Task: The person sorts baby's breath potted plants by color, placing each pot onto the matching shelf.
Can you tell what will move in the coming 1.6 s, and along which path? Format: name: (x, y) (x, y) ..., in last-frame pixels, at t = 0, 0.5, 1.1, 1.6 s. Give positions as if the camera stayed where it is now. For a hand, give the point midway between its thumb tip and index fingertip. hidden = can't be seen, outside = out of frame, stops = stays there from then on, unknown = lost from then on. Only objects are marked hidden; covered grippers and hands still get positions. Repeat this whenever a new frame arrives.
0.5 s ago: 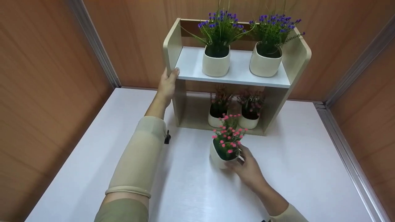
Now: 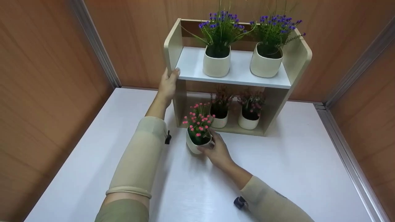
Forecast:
white pot of pink baby's breath: (199, 136) (194, 123) (194, 113) (193, 110)
right hand: (201, 137) (193, 123) (194, 114) (193, 113)

